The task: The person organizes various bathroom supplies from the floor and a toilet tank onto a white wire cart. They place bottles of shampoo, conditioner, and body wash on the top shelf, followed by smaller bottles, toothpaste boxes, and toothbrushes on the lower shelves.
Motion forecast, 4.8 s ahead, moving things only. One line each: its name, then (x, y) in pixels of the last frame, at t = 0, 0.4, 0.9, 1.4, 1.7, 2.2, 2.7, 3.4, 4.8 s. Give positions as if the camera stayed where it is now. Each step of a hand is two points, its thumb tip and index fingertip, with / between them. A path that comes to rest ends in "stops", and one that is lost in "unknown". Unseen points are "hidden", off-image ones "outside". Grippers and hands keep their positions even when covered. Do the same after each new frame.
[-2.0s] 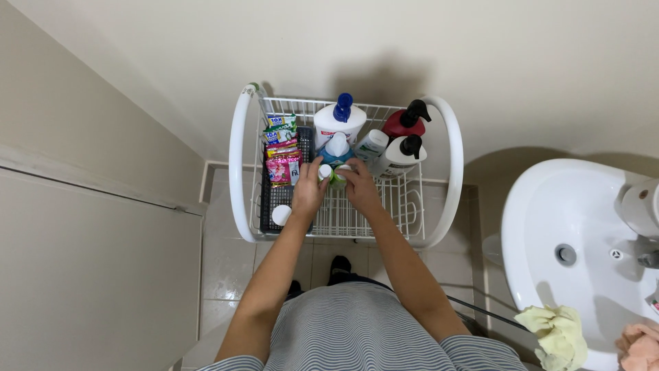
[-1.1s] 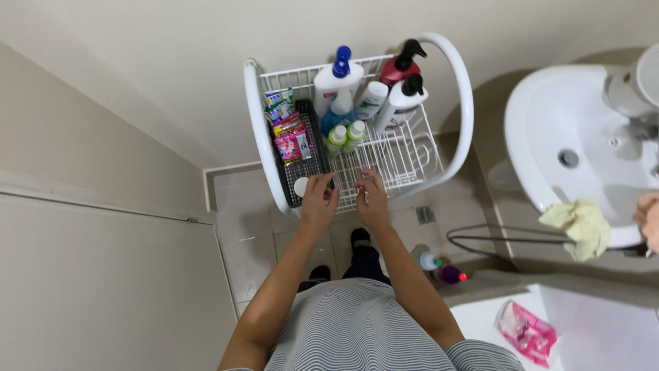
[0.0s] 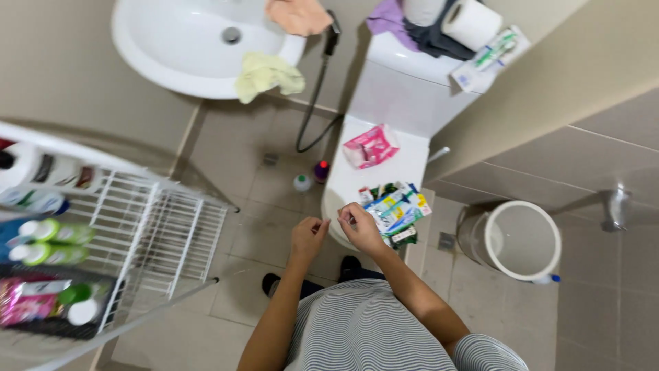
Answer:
Schick razor pack: (391, 211) (391, 211) (391, 211) (398, 209) (401, 207) (393, 208) (371, 208) (373, 211) (235, 293)
red Colgate toothpaste box: (410, 213) (410, 213) (410, 213) (410, 213) (410, 213) (410, 213) (402, 218) (402, 216) (265, 249)
blue Unique toothpaste box: hidden (370, 210) (370, 210) (370, 210) (370, 210) (370, 210) (370, 210) (392, 202) (237, 253)
left hand: (327, 220)/(323, 225) (379, 213)/(377, 214) (371, 224)/(367, 222) (383, 218)/(382, 210) (393, 214)/(394, 195) (392, 214)/(387, 209) (376, 212)/(372, 209) (378, 215)/(373, 214) (236, 301)/(233, 299)
right hand: (339, 220)/(344, 217) (410, 216)/(416, 216) (414, 249)/(414, 244) (398, 233)/(406, 229) (400, 212)/(414, 216) (396, 208)/(395, 208) (404, 223)/(411, 228) (395, 223)/(400, 227) (278, 255)/(282, 249)

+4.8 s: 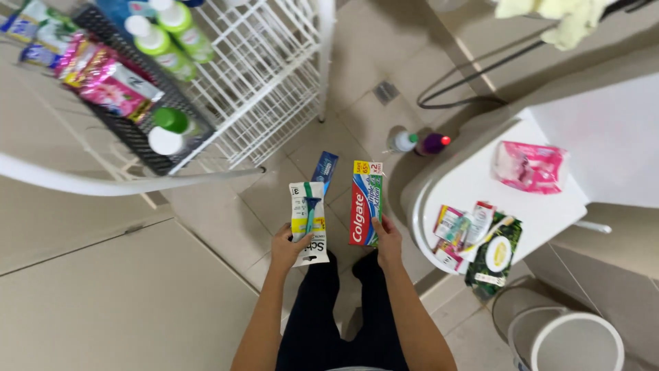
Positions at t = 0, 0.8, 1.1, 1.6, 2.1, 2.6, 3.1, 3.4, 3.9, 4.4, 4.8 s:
Schick razor pack: (308, 223) (266, 158) (274, 143) (275, 138) (276, 140) (277, 137) (275, 117) (277, 117) (275, 120) (294, 118) (301, 122)
red Colgate toothpaste box: (366, 203) (297, 111) (293, 103) (284, 89) (268, 68) (261, 69) stops
blue Unique toothpaste box: (322, 177) (240, 105) (242, 89) (241, 86) (239, 88) (239, 87) (234, 76) (236, 76) (238, 85) (246, 97) (237, 83)
left hand: (312, 236)/(307, 230) (277, 170)/(275, 169) (287, 153)/(285, 154) (287, 148)/(287, 150) (287, 151)/(287, 153) (289, 148)/(288, 150) (286, 128)/(285, 129) (289, 126)/(289, 125) (291, 135)/(280, 130) (276, 139)/(271, 135) (271, 127)/(263, 123)
right hand: (375, 219)/(377, 213) (311, 118)/(318, 113) (316, 114)/(326, 105) (314, 102)/(323, 108) (295, 106)/(303, 92) (299, 115)/(302, 111) (295, 132)/(293, 131) (296, 124)/(294, 125) (292, 130)/(292, 134) (309, 127)/(306, 128) (315, 131)/(314, 132)

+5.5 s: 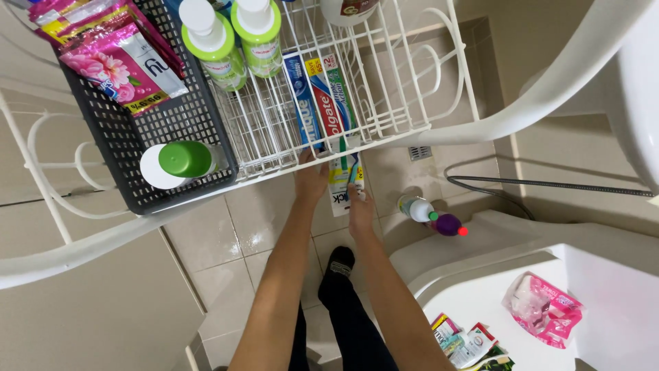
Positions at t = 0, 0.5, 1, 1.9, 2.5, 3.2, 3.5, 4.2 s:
Schick razor pack: (346, 174) (330, 174) (283, 178) hidden hidden hidden hidden (278, 149)
left hand: (324, 161)/(315, 150) (324, 188)/(322, 182) (290, 206)/(275, 182) (271, 211)/(270, 200) (272, 210)/(271, 200) (273, 213)/(275, 205) (286, 226)/(290, 227) (386, 336)/(366, 346)
right hand: (351, 183)/(346, 186) (338, 185)/(336, 187) (292, 191)/(298, 179) (273, 147)/(270, 130) (287, 150)/(287, 134) (280, 166)/(283, 153) (310, 221)/(309, 208) (408, 366)/outside

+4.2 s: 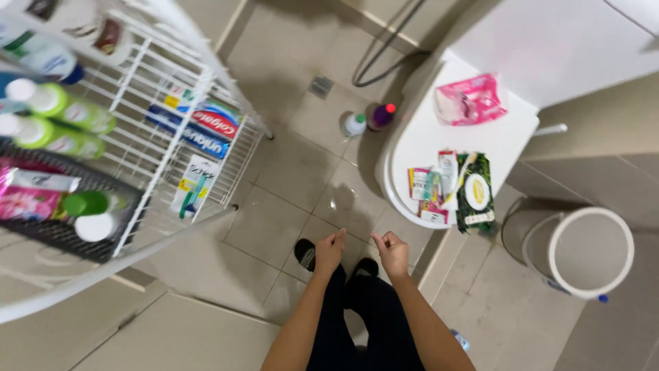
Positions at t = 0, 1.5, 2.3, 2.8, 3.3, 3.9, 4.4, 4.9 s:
small clear teal bottle with white cap: (432, 187) (437, 184) (382, 201) (332, 214) (278, 243) (231, 248) (156, 236) (103, 215)
yellow and white toothbrush: (459, 179) (465, 178) (421, 190) (344, 193) (287, 214) (251, 224) (167, 201) (74, 192)
left hand: (343, 230)/(340, 248) (441, 197)/(434, 176) (395, 212)/(391, 207) (345, 222)/(342, 219) (289, 248)/(286, 245) (238, 261)/(231, 252) (163, 245)/(164, 236) (109, 226)/(120, 212)
right hand: (373, 235)/(382, 245) (450, 195)/(458, 200) (421, 214)/(426, 212) (361, 212)/(363, 207) (306, 226)/(307, 221) (262, 252)/(258, 241) (186, 230)/(176, 220) (95, 223)/(96, 205)

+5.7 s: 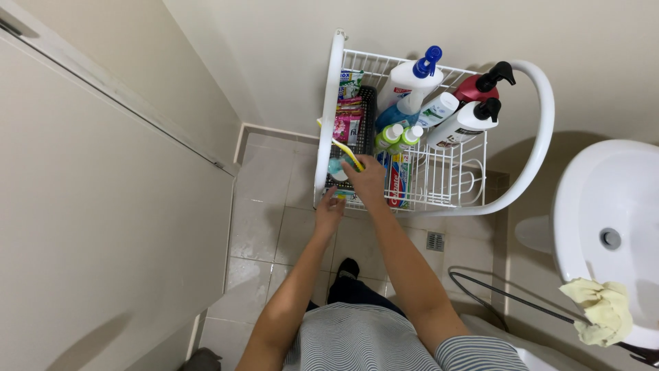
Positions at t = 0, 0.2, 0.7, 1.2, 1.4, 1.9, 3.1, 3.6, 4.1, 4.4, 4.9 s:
small clear teal bottle with white cap: (337, 167) (336, 161) (335, 154) (333, 154) (331, 155) (339, 157) stops
yellow and white toothbrush: (345, 148) (343, 139) (337, 124) (330, 126) (325, 129) (339, 131) (392, 304) (363, 345) outside outside outside
left hand: (343, 200)/(337, 188) (344, 198)/(335, 185) (347, 196)/(334, 171) (346, 199)/(330, 172) (346, 199)/(330, 174) (351, 200)/(333, 176) (386, 315)/(385, 311) (361, 356)/(360, 352) outside outside outside
right hand: (342, 164)/(354, 158) (338, 152)/(352, 152) (337, 141)/(347, 134) (325, 143)/(343, 142) (325, 142)/(338, 143) (344, 141)/(351, 144) (387, 336)/(390, 332) outside outside outside outside

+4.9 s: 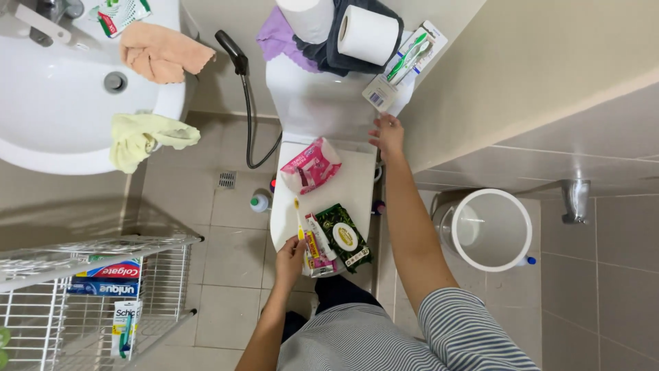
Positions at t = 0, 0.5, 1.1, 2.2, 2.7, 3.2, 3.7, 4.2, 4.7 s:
yellow and white toothbrush: (301, 231) (302, 220) (288, 215) (170, 315) (158, 312) (170, 310) (187, 288) (170, 303) (141, 308)
toothbrush blister pack with green brush: (406, 65) (401, 72) (324, 161) (158, 298) (157, 303) (164, 304) (174, 296) (160, 310) (132, 327)
left hand: (303, 241)/(306, 239) (306, 230)/(311, 229) (291, 230)/(295, 223) (185, 325)/(182, 318) (169, 331)/(160, 334) (134, 314)/(122, 298) (140, 308)/(137, 294) (112, 314)/(96, 309) (67, 337)/(53, 339)
right hand: (383, 113)/(382, 115) (383, 107)/(382, 108) (335, 214)/(335, 212) (155, 317)/(162, 305) (156, 317)/(162, 307) (169, 314)/(172, 303) (177, 291)/(180, 284) (160, 304)/(166, 291) (137, 312)/(136, 305)

